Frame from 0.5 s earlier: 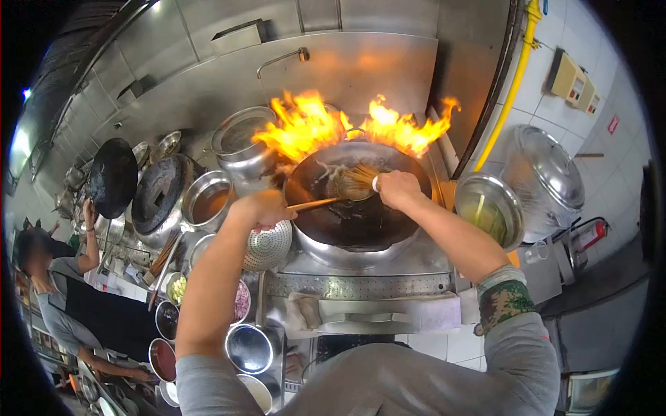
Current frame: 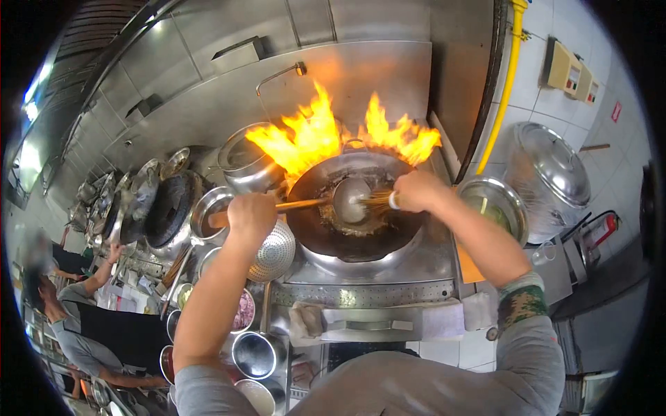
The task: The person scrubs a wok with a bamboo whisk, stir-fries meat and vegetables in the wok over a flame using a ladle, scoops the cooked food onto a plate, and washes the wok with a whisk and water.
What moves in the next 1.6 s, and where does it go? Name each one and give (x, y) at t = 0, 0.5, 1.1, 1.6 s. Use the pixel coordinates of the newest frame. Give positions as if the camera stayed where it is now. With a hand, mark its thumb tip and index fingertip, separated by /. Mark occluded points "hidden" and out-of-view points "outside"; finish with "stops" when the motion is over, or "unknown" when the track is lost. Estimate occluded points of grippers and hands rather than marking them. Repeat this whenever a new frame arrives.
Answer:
bamboo whisk: (383, 200) (410, 161) (462, 127) (357, 203)
long metal ladle: (300, 204) (312, 212) (465, 226) (472, 204)
left hand: (272, 213)/(264, 208) (287, 277)/(280, 267) (473, 267)/(461, 260) (463, 305)/(461, 285)
right hand: (407, 200)/(406, 198) (430, 179)/(427, 175) (498, 167)/(494, 145) (379, 205)/(382, 203)

